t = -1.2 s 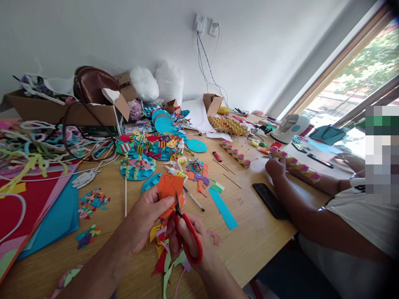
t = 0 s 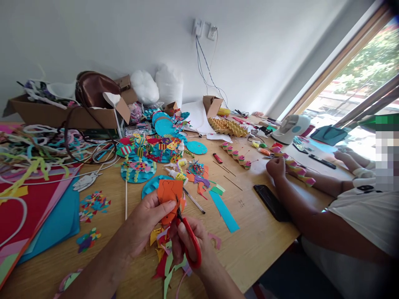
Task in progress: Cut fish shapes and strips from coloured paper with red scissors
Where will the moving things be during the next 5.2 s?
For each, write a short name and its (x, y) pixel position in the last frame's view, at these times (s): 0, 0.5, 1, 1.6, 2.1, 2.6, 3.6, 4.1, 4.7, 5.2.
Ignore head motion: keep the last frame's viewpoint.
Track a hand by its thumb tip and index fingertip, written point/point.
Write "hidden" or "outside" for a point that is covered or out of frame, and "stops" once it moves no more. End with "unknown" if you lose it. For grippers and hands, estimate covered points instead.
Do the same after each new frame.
red-handled scissors: (185, 230) (185, 229) (185, 228) (185, 230) (185, 229) (184, 229) (182, 232) (184, 236) (183, 235) (186, 238)
orange paper fish cutout: (170, 200) (169, 201) (170, 203) (169, 205) (169, 206) (168, 207) (165, 210) (168, 213) (168, 213) (174, 213)
left hand: (179, 201)/(180, 199) (177, 199)/(180, 201) (179, 201)/(183, 203) (174, 198)/(181, 195) (176, 199)/(182, 196) (174, 197)/(178, 196) (172, 196)/(172, 201) (172, 196)/(173, 202) (173, 197)/(171, 203) (175, 199)/(172, 207)
right hand: (178, 222)/(170, 241) (177, 223)/(172, 241) (177, 224)/(172, 240) (175, 223)/(175, 242) (175, 224)/(173, 240) (174, 225)/(176, 243) (169, 229)/(177, 242) (170, 226)/(173, 242) (172, 228)/(173, 243) (175, 226)/(164, 243)

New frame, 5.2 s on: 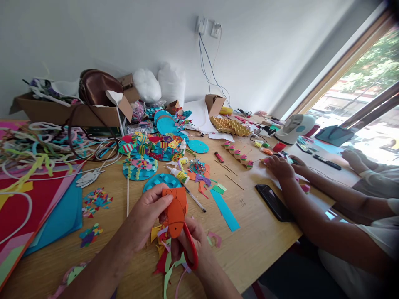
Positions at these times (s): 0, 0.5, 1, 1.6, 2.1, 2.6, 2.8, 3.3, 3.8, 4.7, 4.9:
red-handled scissors: (186, 235) (189, 239) (190, 237) (190, 236) (194, 238) (193, 238) (193, 237) (194, 235) (194, 235) (195, 231) (195, 229)
orange paper fish cutout: (175, 210) (182, 211) (185, 209) (185, 210) (187, 213) (186, 214) (186, 214) (188, 210) (188, 211) (188, 205) (187, 202)
left hand: (176, 196)/(173, 204) (180, 198)/(176, 208) (180, 200)/(177, 208) (181, 201)/(177, 208) (183, 204)/(181, 210) (182, 204)/(179, 210) (182, 198)/(178, 206) (184, 197)/(180, 201) (188, 197)/(183, 203) (186, 192)/(182, 195) (185, 189)/(180, 193)
right hand: (176, 223)/(165, 239) (178, 221)/(165, 234) (179, 219)/(174, 237) (179, 221)/(174, 234) (179, 219)/(174, 235) (181, 221)/(177, 232) (177, 221)/(174, 237) (180, 217)/(172, 234) (183, 219)/(176, 228) (182, 215)/(186, 232) (181, 213)/(185, 232)

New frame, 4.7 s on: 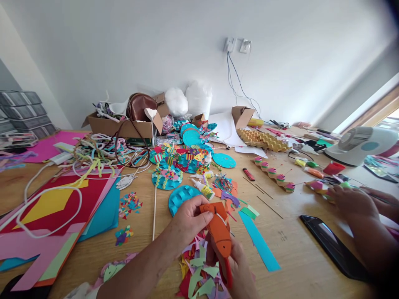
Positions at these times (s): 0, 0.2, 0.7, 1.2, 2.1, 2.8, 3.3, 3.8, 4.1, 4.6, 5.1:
red-handled scissors: (225, 259) (225, 257) (215, 248) (243, 246) (220, 244) (220, 248) (226, 247) stops
orange paper fish cutout: (218, 228) (218, 223) (209, 189) (203, 214) (198, 215) (202, 226) (207, 231) (211, 237) stops
left hand: (217, 212)/(211, 214) (215, 209)/(210, 211) (207, 181)/(204, 185) (205, 204)/(200, 202) (202, 200)/(200, 208) (206, 209)/(204, 219) (212, 215)/(207, 213) (217, 217)/(213, 224) stops
right hand: (211, 237)/(215, 258) (210, 235)/(213, 257) (206, 246)/(207, 264) (233, 246)/(226, 259) (211, 237)/(207, 254) (209, 235)/(206, 253) (217, 239)/(209, 249) (220, 239)/(206, 249) (217, 237)/(202, 246) (216, 235)/(203, 245) (218, 235)/(203, 249)

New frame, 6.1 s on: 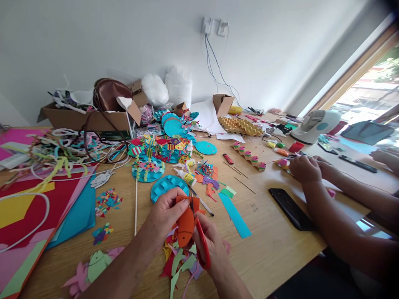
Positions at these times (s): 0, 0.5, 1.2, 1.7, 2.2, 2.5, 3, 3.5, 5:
red-handled scissors: (198, 228) (199, 229) (201, 231) (200, 231) (199, 230) (199, 230) (199, 231) (199, 231) (205, 248)
orange paper fish cutout: (186, 219) (187, 221) (188, 223) (186, 225) (182, 225) (181, 226) (178, 225) (179, 226) (177, 213)
right hand: (190, 221)/(183, 231) (193, 220)/(181, 230) (195, 221)/(182, 233) (193, 222)/(184, 237) (192, 223)/(185, 235) (191, 223)/(185, 236) (190, 225)/(191, 243) (191, 228)/(187, 240) (193, 244)/(202, 256)

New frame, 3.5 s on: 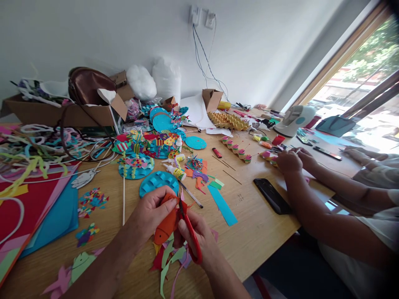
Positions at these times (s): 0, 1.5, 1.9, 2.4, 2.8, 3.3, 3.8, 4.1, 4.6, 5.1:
red-handled scissors: (186, 223) (194, 238) (202, 238) (205, 232) (206, 233) (191, 235) (188, 229) (206, 221) (205, 224) (199, 225)
orange paper fish cutout: (166, 219) (164, 207) (164, 208) (164, 208) (164, 207) (160, 205) (163, 205) (165, 205) (162, 208) (155, 204)
left hand: (180, 198)/(178, 205) (174, 192)/(172, 196) (173, 195)/(171, 200) (171, 196)/(171, 199) (172, 197)/(169, 199) (170, 190)/(167, 195) (173, 193)/(171, 199) (172, 193)/(170, 199) (171, 195)/(169, 202) (165, 187)/(162, 193)
right hand: (178, 220)/(176, 232) (182, 236)/(190, 246) (192, 237)/(203, 245) (201, 235)/(203, 236) (205, 233)/(205, 236) (181, 231)/(188, 245) (187, 227)/(188, 231) (200, 223)/(200, 218) (202, 225)/(199, 223) (186, 231)/(191, 235)

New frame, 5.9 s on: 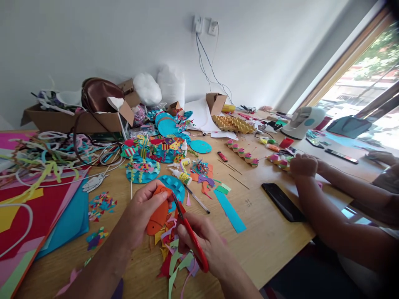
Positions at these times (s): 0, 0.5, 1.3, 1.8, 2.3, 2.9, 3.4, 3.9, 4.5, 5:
red-handled scissors: (186, 225) (190, 222) (191, 222) (193, 225) (194, 228) (195, 230) (194, 229) (194, 229) (197, 235) (195, 215)
orange paper fish cutout: (159, 211) (165, 216) (168, 218) (167, 219) (164, 220) (163, 220) (164, 219) (164, 221) (164, 219) (170, 189)
left hand: (171, 193)/(172, 198) (178, 198)/(177, 204) (179, 200)/(178, 206) (180, 202)/(179, 207) (180, 205)/(179, 211) (179, 209)/(178, 215) (181, 207)/(180, 214) (182, 208)/(180, 214) (181, 209)/(180, 214) (180, 203)/(182, 196)
right hand: (175, 222)/(178, 238) (179, 219)/(178, 233) (182, 219)/(181, 233) (183, 224)/(183, 236) (184, 228)/(189, 242) (185, 233)/(194, 245) (187, 231)/(187, 241) (183, 231)/(188, 241) (183, 235)/(193, 244) (187, 207)/(182, 224)

